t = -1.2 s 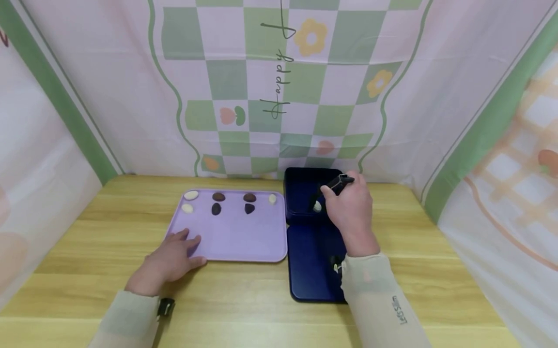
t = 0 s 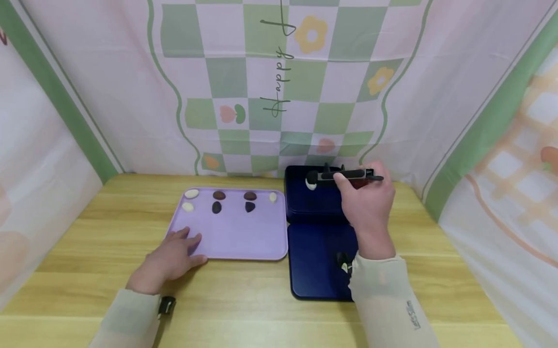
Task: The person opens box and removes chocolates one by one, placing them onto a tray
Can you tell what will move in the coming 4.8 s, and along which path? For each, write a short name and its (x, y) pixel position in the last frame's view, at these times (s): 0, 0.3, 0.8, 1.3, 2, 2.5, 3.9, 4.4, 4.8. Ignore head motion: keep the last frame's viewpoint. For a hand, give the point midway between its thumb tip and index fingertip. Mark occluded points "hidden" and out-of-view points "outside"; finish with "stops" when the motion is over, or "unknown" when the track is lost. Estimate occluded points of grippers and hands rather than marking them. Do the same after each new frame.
black tongs: (344, 175) (325, 181) (288, 200) (287, 199) (289, 198) (345, 179) (339, 175) (316, 176) (324, 174)
white oval chocolate: (311, 185) (287, 187) (272, 211) stops
right hand: (357, 176) (338, 179) (298, 201) (297, 201) (303, 196) (362, 174) (348, 170) (332, 171) (333, 165)

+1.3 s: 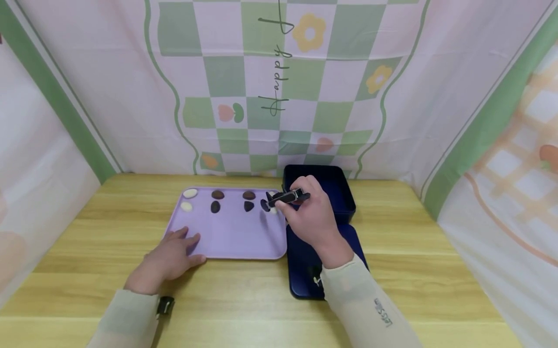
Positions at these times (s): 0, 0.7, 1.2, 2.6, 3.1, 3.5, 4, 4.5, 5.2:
black tongs: (286, 198) (288, 197) (344, 178) (338, 174) (315, 175) (322, 173) (323, 172) (323, 171) (327, 167)
brown square chocolate: hidden hidden hidden hidden hidden (309, 204) (309, 204) (314, 193) (311, 186)
right hand: (295, 200) (302, 195) (361, 173) (347, 169) (331, 170) (332, 164) (336, 166) (333, 169) (337, 163)

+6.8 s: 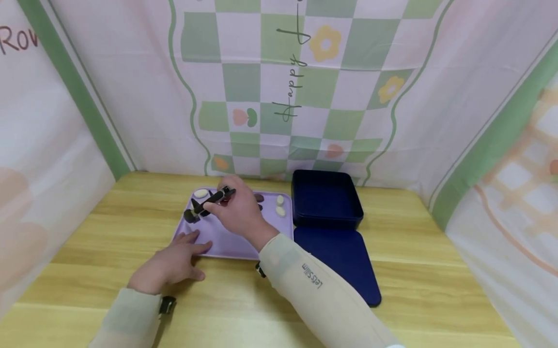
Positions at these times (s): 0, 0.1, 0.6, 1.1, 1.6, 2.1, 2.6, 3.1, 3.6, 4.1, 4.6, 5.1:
black tongs: (210, 203) (211, 203) (208, 208) (319, 177) (339, 183) (335, 188) (333, 195) (339, 193) (340, 195) (344, 192) (341, 183) (270, 193)
dark oval chocolate: hidden hidden hidden hidden hidden hidden hidden hidden (320, 205) (320, 201) (295, 187) (240, 208)
right hand: (222, 201) (222, 202) (222, 207) (334, 176) (357, 178) (351, 180) (348, 190) (352, 192) (352, 193) (357, 190) (361, 183) (286, 191)

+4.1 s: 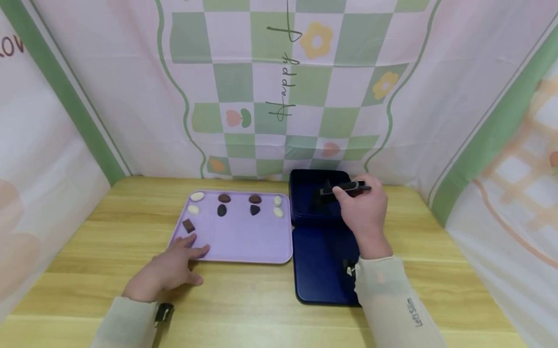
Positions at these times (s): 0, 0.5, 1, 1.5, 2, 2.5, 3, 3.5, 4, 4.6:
black tongs: (341, 190) (337, 182) (265, 194) (239, 206) (237, 209) (252, 200) (343, 168) (334, 184) (337, 185) (318, 180)
dark oval chocolate: (318, 201) (292, 188) (236, 211) (222, 222) stops
right hand: (355, 189) (358, 182) (282, 192) (251, 206) (247, 208) (267, 198) (361, 169) (351, 178) (345, 180) (335, 173)

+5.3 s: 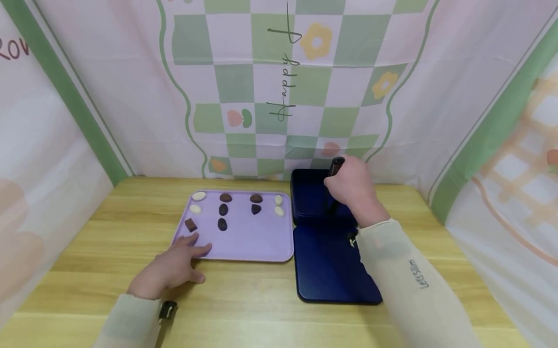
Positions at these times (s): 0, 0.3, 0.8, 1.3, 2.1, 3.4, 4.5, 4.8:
black tongs: (333, 181) (344, 178) (343, 180) (344, 176) (334, 183) (265, 192) (256, 196) (288, 187)
dark round chocolate: hidden hidden hidden hidden (322, 207) (259, 218) (255, 223) (255, 223)
right hand: (346, 177) (354, 172) (352, 177) (354, 165) (346, 176) (274, 184) (268, 188) (305, 183)

